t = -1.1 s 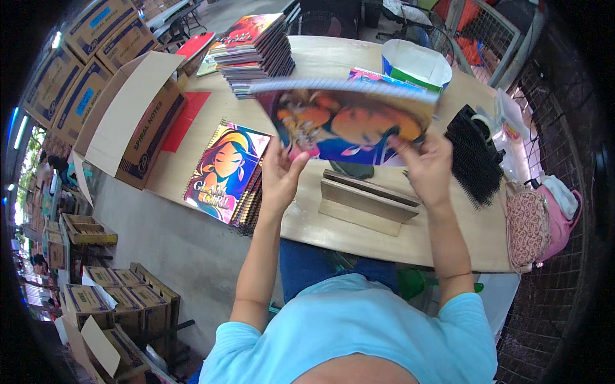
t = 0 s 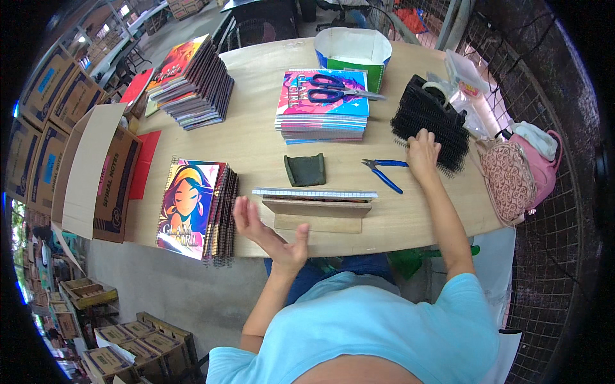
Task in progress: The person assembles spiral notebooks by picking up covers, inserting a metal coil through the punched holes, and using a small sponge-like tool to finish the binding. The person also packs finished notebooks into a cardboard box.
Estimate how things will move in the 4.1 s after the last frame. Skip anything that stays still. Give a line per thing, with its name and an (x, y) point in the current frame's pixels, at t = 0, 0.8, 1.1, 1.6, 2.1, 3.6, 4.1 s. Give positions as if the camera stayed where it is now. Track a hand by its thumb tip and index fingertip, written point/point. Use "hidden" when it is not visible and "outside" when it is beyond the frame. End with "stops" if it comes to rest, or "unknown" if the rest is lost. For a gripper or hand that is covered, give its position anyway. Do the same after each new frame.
notebook with illustrated girl cover: (315, 196) (312, 195) (312, 194) (313, 195) (310, 199) (317, 200) (331, 190)
metal spiral coil: hidden (403, 189) (403, 190) (406, 198) (399, 207) (384, 207) (380, 192)
dark green sponge pad: (305, 170) (305, 170) (305, 170) (305, 170) (302, 171) (352, 189) (340, 168)
left hand: (307, 221)/(250, 202) (361, 199)/(360, 190) (362, 198)/(360, 191) (361, 199)/(360, 185) (375, 209)/(372, 197) (318, 197)/(287, 182) (333, 194)/(304, 177)
right hand: (410, 147)/(410, 145) (382, 194)/(374, 184) (382, 192)/(379, 187) (370, 203)/(373, 190) (303, 165)/(318, 145) (353, 184)/(342, 179) (350, 172)/(341, 174)

